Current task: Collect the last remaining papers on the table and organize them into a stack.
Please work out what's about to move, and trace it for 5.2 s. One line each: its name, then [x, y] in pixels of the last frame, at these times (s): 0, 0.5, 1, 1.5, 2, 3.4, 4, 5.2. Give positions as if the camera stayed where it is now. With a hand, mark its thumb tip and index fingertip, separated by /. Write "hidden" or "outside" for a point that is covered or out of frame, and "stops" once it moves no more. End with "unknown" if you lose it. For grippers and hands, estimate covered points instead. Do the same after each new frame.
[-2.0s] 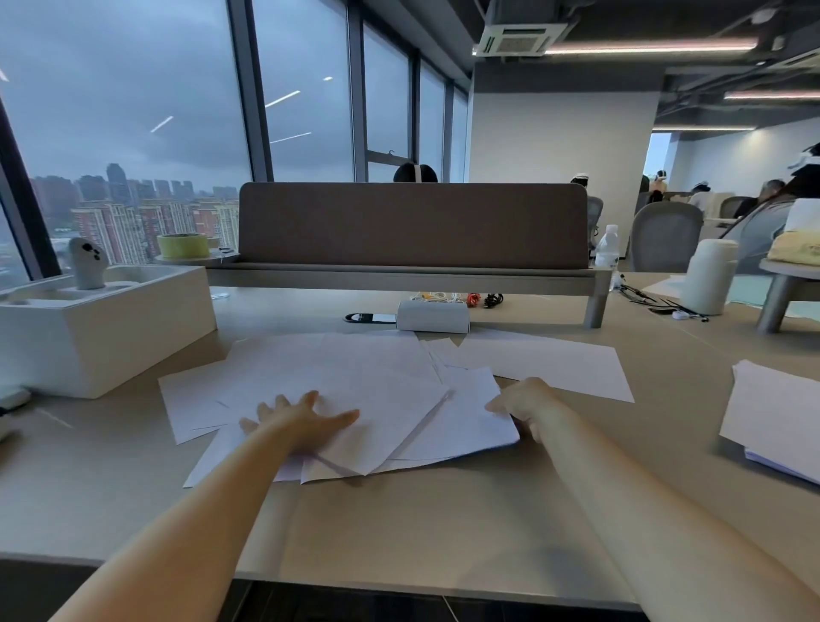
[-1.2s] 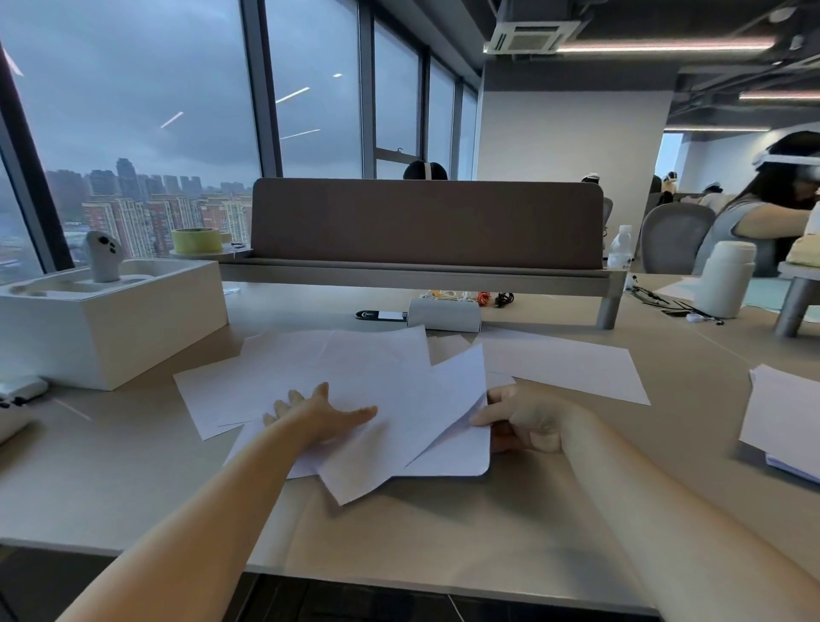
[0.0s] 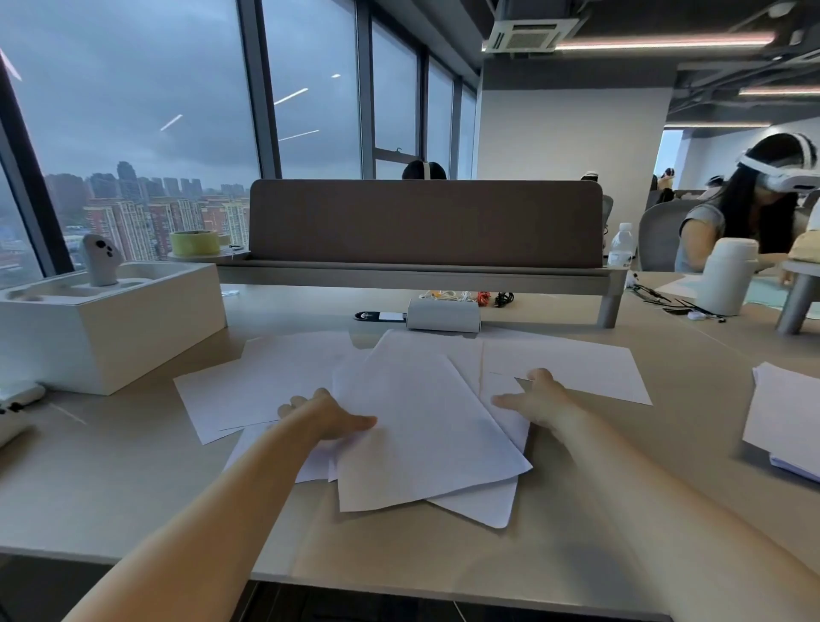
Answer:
large bunch of white papers: [423, 423] [414, 415] [414, 416] [392, 417] [402, 412] [424, 412] [431, 416] [420, 412]
left hand: [375, 417]/[320, 396] [349, 416]/[320, 378] [318, 385]/[307, 392] [311, 399]/[309, 393] [327, 391]/[278, 373] [380, 407]/[338, 382] [386, 408]/[351, 378] [368, 371]/[357, 386]
right hand: [490, 394]/[529, 377] [470, 403]/[482, 404] [515, 390]/[519, 393] [490, 384]/[508, 386] [519, 385]/[546, 372] [500, 397]/[511, 410] [495, 393]/[501, 400] [488, 390]/[491, 398]

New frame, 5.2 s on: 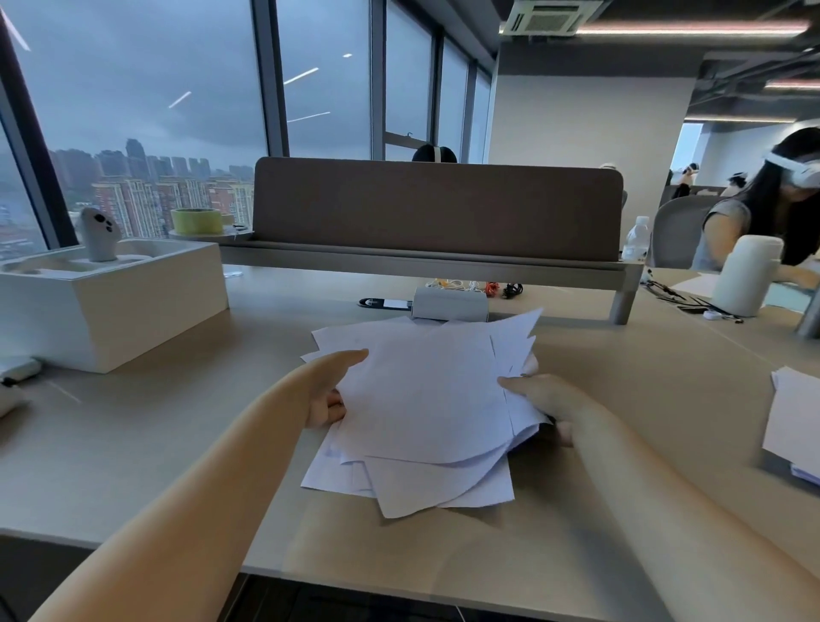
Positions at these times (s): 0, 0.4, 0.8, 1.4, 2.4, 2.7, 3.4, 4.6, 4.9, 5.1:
large bunch of white papers: [423, 404] [434, 395] [451, 384] [444, 403] [451, 359] [466, 245] [467, 278] [461, 279] [463, 286] [469, 291]
left hand: [370, 360]/[359, 374] [359, 355]/[343, 373] [367, 335]/[377, 369] [383, 390]/[369, 367] [399, 335]/[377, 318] [407, 256]/[387, 237] [398, 253]/[385, 255] [409, 266]/[381, 240] [414, 258]/[377, 232] [427, 261]/[386, 233]
right hand: [495, 384]/[497, 393] [500, 404]/[494, 386] [519, 397]/[513, 379] [498, 404]/[498, 383] [511, 331]/[513, 334] [540, 253]/[552, 230] [526, 291]/[532, 264] [565, 247]/[600, 262] [556, 237]/[583, 234] [555, 246]/[576, 226]

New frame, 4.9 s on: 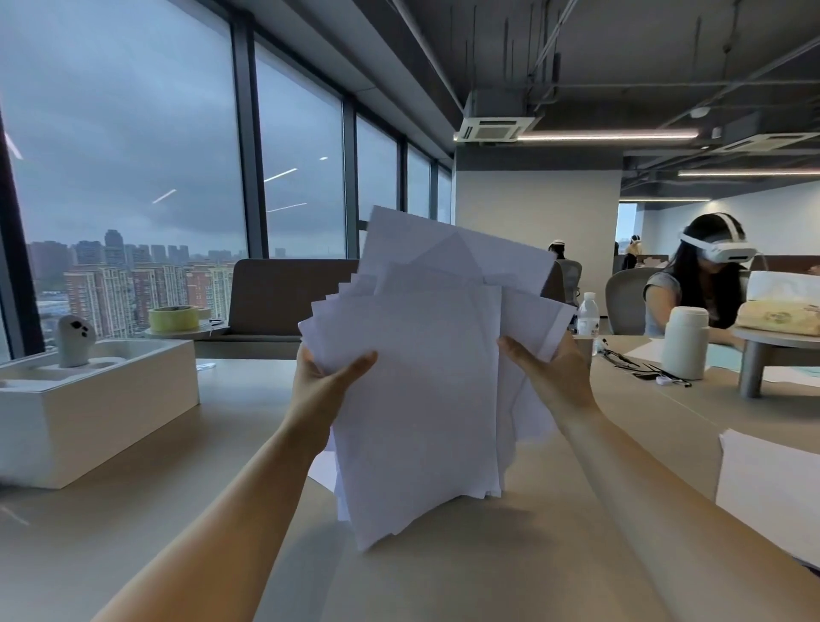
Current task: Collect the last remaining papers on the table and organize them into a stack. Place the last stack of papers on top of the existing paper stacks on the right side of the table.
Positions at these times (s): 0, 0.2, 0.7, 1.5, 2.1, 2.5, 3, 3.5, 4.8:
large bunch of white papers: [423, 378] [428, 383] [420, 385] [425, 388] [423, 391] [419, 392] [421, 385] [432, 388] [794, 514]
left hand: [375, 359]/[343, 334] [387, 361]/[351, 335] [372, 359]/[362, 347] [390, 357]/[374, 343] [377, 326]/[365, 319] [362, 332]/[351, 335] [360, 357]/[358, 358] [375, 423]/[370, 417] [713, 524]/[724, 527]
right hand: [496, 335]/[522, 327] [498, 341]/[514, 321] [496, 340]/[523, 339] [531, 296]/[496, 300] [475, 330]/[477, 320] [470, 364]/[470, 356] [470, 387]/[466, 374] [471, 426]/[475, 406] outside

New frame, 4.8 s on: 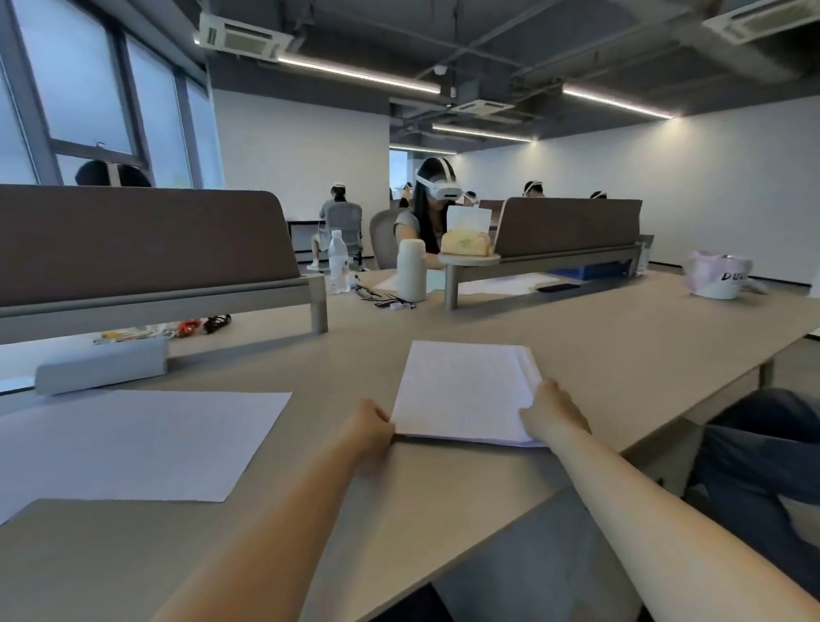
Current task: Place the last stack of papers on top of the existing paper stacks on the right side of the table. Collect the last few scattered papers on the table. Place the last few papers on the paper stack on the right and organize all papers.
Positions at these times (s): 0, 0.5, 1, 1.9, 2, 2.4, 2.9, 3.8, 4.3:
few loose white sheets: [135, 445] [135, 445] [33, 463] [56, 467] [64, 464] [73, 468] [42, 493] [90, 479] [400, 383]
left hand: [387, 427]/[389, 429] [303, 417]/[300, 424] outside outside outside outside outside [20, 527]/[5, 500] [336, 433]/[320, 435]
right hand: [526, 406]/[544, 391] [410, 395]/[415, 384] [145, 483]/[173, 463] [132, 477]/[149, 468] [124, 480]/[159, 450] [157, 468]/[209, 435] [131, 493]/[180, 429] [202, 452]/[201, 453] [466, 396]/[461, 398]

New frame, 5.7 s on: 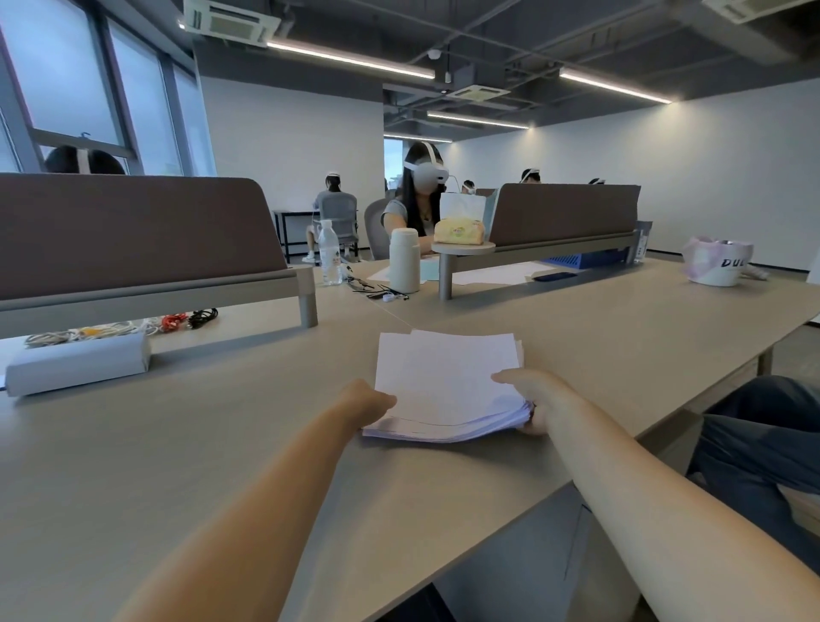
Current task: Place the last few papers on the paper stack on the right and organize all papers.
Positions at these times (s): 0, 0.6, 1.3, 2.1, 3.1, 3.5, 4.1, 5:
large bunch of white papers: [448, 391] [332, 384] outside outside outside outside outside outside
left hand: [391, 399]/[374, 403] [276, 405]/[259, 434] outside outside outside outside outside outside
right hand: [487, 383]/[488, 388] [405, 394]/[400, 383] [103, 358]/[124, 313] [22, 207]/[121, 125] [87, 186]/[87, 206] [114, 189]/[58, 189] [78, 230]/[96, 219] [90, 247]/[133, 218]

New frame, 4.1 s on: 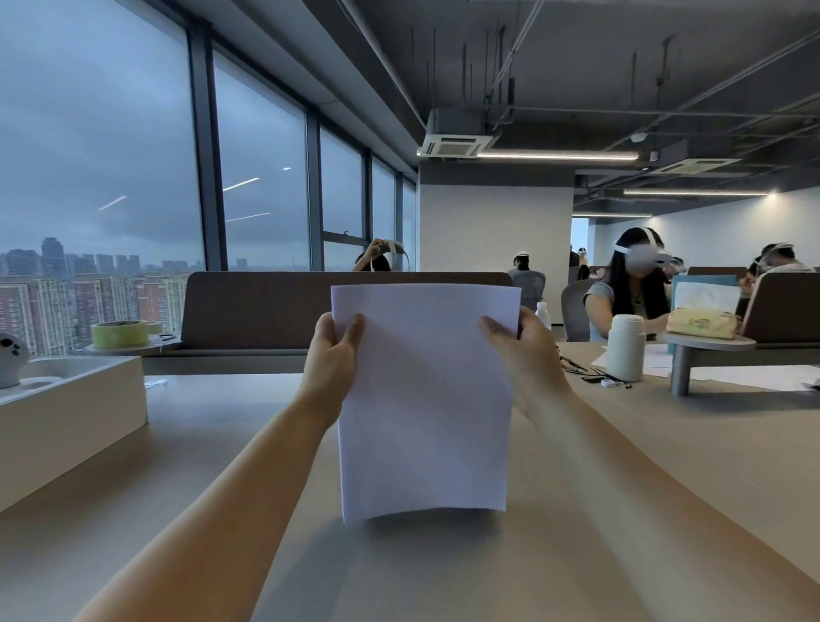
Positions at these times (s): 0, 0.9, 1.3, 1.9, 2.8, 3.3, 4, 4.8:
large bunch of white papers: [424, 400] [426, 414] [423, 414] [410, 340] [413, 430] [416, 433] [416, 434] [411, 419]
left hand: [357, 313]/[359, 317] [356, 320]/[350, 310] [365, 391]/[363, 388] [355, 372]/[351, 363] [325, 433]/[320, 423] [331, 404]/[318, 387] [329, 382]/[302, 361] [318, 396]/[314, 392]
right hand: [481, 320]/[482, 312] [481, 329]/[494, 311] [468, 433]/[465, 417] [475, 386]/[480, 365] [483, 426]/[482, 415] [498, 396]/[516, 376] [501, 379]/[528, 353] [498, 399]/[493, 386]

